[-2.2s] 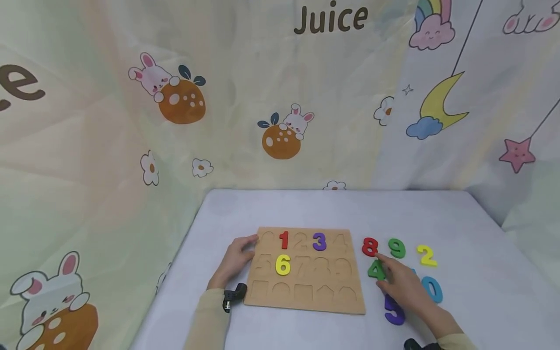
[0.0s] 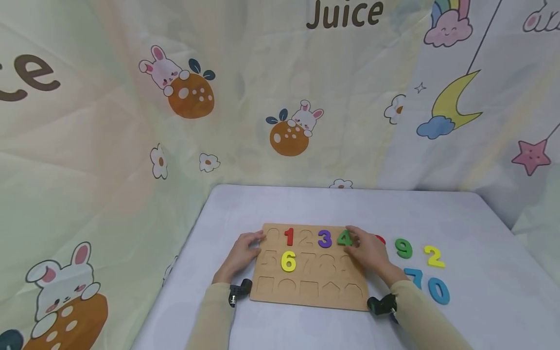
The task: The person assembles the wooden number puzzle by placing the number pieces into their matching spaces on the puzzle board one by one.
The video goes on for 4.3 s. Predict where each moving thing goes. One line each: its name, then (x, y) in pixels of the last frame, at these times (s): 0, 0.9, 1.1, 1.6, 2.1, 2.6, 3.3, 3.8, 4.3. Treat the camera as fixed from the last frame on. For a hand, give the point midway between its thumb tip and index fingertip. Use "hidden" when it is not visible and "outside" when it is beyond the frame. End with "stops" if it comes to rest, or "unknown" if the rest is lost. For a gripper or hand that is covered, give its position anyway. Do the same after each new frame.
red number 8 piece: (381, 241) (381, 241) (379, 242) (376, 243) (375, 242) (373, 242) (367, 243) (357, 246) (345, 253)
right hand: (350, 238) (350, 239) (356, 236) (378, 241) (378, 243) (376, 242) (371, 242) (361, 245) (348, 252)

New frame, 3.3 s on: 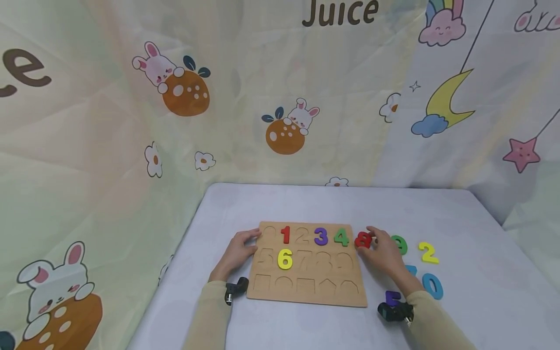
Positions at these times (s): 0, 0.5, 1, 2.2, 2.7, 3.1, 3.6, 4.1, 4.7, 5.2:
red number 8 piece: (363, 240) (353, 243) (341, 250) (324, 260) stops
right hand: (367, 240) (357, 242) (344, 250) (328, 260) (327, 261) (338, 252) (359, 245) (387, 240) (401, 245) (401, 244)

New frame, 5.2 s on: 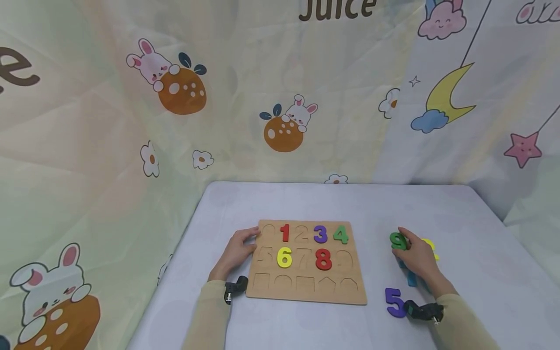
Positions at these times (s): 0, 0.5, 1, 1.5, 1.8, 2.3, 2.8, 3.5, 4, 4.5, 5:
green number 9 piece: (398, 241) (398, 241) (387, 240) (374, 245) (365, 250) (360, 251) (352, 255) (346, 258) stops
right hand: (401, 241) (401, 241) (390, 238) (376, 243) (368, 246) (360, 250) (353, 253) (348, 258) stops

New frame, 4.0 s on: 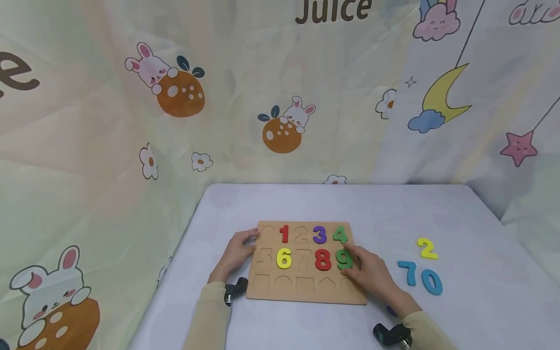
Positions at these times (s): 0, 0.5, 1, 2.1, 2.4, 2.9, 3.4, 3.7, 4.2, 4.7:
right hand: (346, 260) (346, 260) (347, 261) (381, 252) (392, 256) (403, 266) (408, 273) stops

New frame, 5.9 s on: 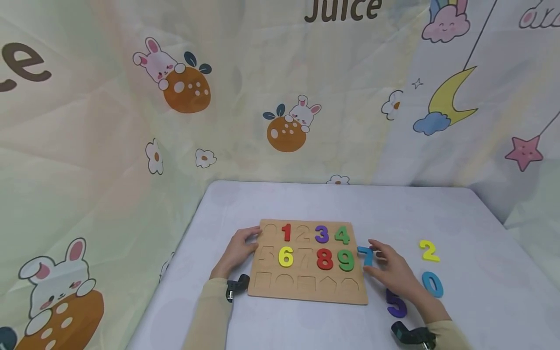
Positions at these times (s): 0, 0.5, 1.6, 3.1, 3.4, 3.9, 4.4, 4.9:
blue number 7 piece: (366, 256) (357, 256) (340, 256) (315, 254) (312, 254) (309, 254) stops
right hand: (369, 255) (360, 256) (342, 257) (315, 256) (313, 256) (309, 256) (306, 258) unknown

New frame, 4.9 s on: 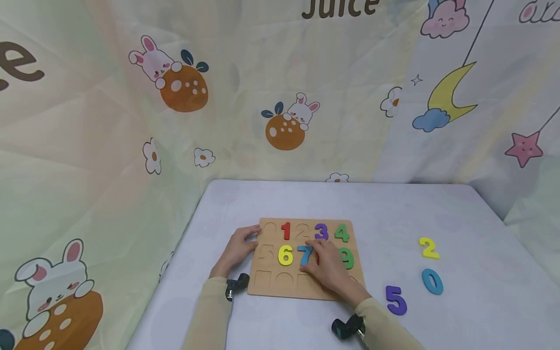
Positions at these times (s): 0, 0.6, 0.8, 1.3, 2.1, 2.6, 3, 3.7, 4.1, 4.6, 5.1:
purple number 5 piece: (396, 300) (396, 300) (396, 300) (396, 300) (396, 300) (396, 300) (398, 291) (398, 285) (383, 274) (366, 265) (352, 265)

